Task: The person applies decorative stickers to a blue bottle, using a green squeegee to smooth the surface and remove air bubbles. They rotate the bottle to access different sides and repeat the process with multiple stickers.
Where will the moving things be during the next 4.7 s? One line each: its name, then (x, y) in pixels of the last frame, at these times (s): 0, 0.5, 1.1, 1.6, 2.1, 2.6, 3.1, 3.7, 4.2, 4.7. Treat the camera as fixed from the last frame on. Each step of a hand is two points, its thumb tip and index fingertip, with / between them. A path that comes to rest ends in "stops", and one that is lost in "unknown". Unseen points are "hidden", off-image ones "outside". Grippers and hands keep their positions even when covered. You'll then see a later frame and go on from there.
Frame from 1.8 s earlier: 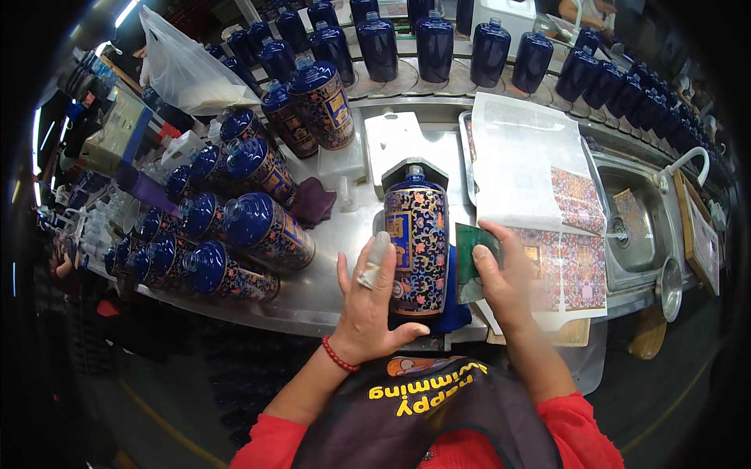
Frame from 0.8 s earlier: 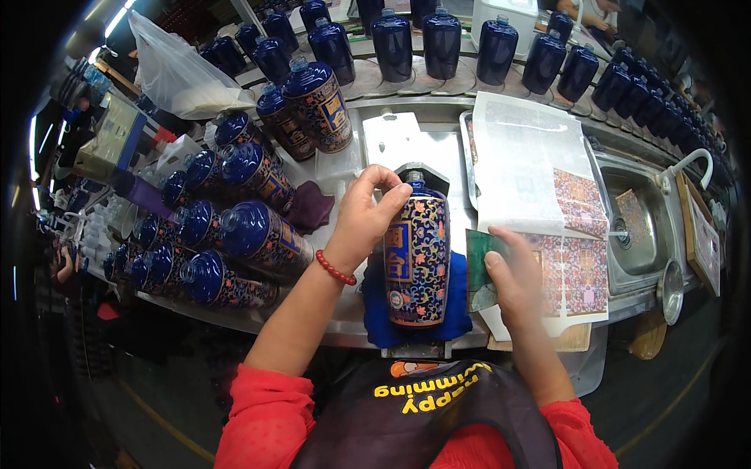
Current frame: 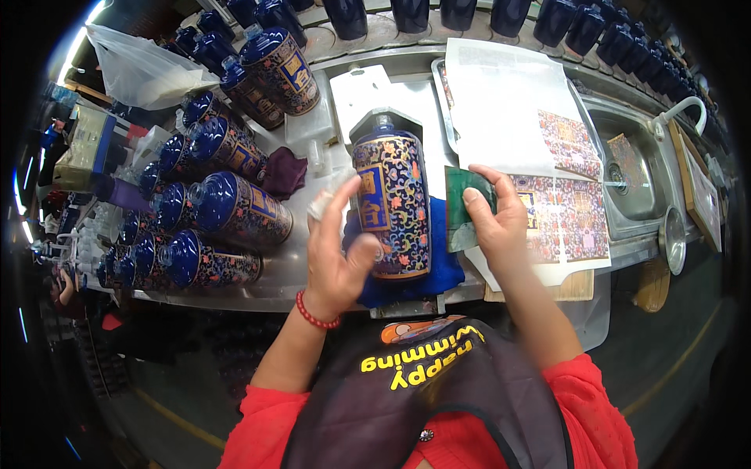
blue bottle: (392, 202) (388, 192) (391, 202) (382, 207) (376, 213) (375, 212) (380, 210) (396, 208) stops
green squeegee: (465, 206) (423, 245) (497, 221) hidden hidden hidden hidden hidden hidden hidden
floral sticker with gold characters: (569, 144) (569, 144) (569, 144) (569, 144) (569, 144) (569, 144) (573, 126) (512, 92) (511, 103) (505, 91)
left hand: (382, 238)/(354, 177) (411, 271)/(368, 203) (410, 274)/(350, 207) (395, 281)/(336, 218) (389, 284)/(326, 224) (386, 286)/(325, 224) (393, 286)/(334, 220) (414, 286)/(354, 216) stops
right hand: (464, 185)/(466, 165) (428, 232)/(430, 206) (504, 217)/(501, 190) (586, 143)/(569, 128) (610, 167)/(607, 168) (566, 120)/(580, 121) (579, 107)/(584, 104) (530, 54)/(536, 63) (534, 85)/(538, 83) (525, 69)/(537, 68)

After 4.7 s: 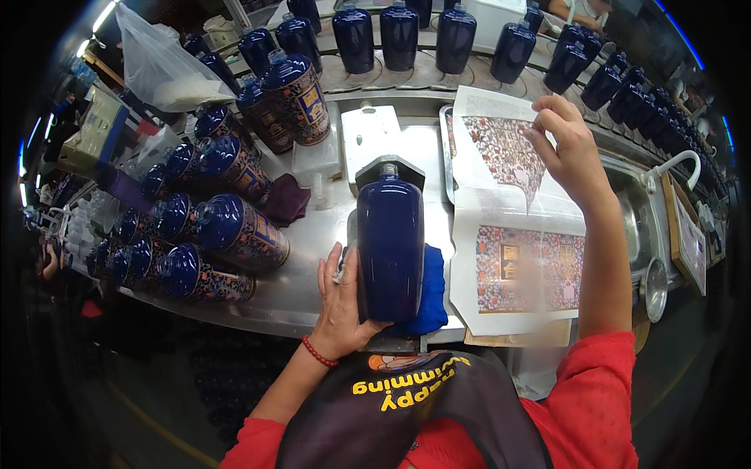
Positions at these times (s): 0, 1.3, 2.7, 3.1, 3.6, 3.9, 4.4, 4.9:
floral sticker with gold characters: (507, 156) (411, 302) (394, 251) (391, 250) (389, 252) (394, 253) (402, 247) (405, 244)
left hand: (397, 324)/(351, 248) (405, 306)/(425, 257) (368, 194)/(357, 202) (386, 264)/(367, 197) (383, 304)/(349, 215) (391, 314)/(351, 253) (412, 323)/(369, 256) (398, 316)/(374, 252)
right hand: (528, 130)/(540, 129) (461, 284)/(465, 279) (425, 205)/(433, 212) (419, 243)/(419, 194) (417, 259)/(426, 200) (417, 276)/(423, 213) (414, 281)/(426, 214) (413, 283)/(424, 212)

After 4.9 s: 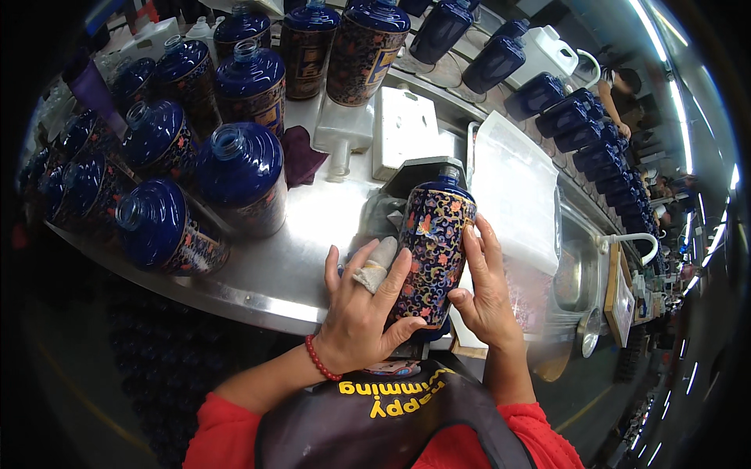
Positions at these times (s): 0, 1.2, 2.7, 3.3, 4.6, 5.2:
left hand: (425, 325)/(409, 253) (453, 284)/(433, 207) (409, 331)/(390, 239) (416, 324)/(402, 246) (403, 304)/(392, 241) (405, 307)/(391, 239)
right hand: (441, 293)/(463, 226) (446, 287)/(467, 219) (453, 287)/(476, 217) (439, 310)/(467, 235) (426, 316)/(457, 247) (425, 318)/(458, 244)

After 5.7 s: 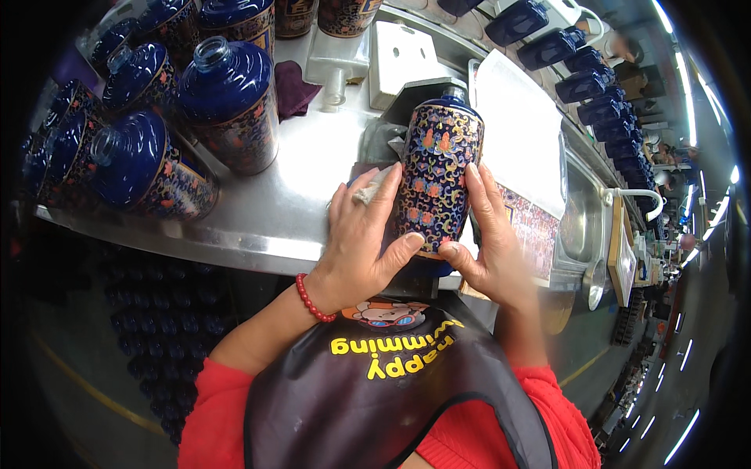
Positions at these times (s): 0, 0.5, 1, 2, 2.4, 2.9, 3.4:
floral sticker with gold characters: (456, 182) (457, 184) (457, 179) (464, 166) (462, 176) (458, 184) (457, 181)
left hand: (420, 242)/(394, 167) (422, 245)/(392, 168) (445, 310)/(450, 239) (472, 256)/(465, 160) (474, 210)/(454, 122) (454, 189)/(415, 104) (459, 197)/(425, 110)
right hand: (435, 248)/(465, 170) (435, 250)/(464, 171) (434, 253)/(461, 174) (433, 256)/(460, 176) (432, 255)/(459, 176) (452, 221)/(481, 144) (445, 185)/(461, 122)

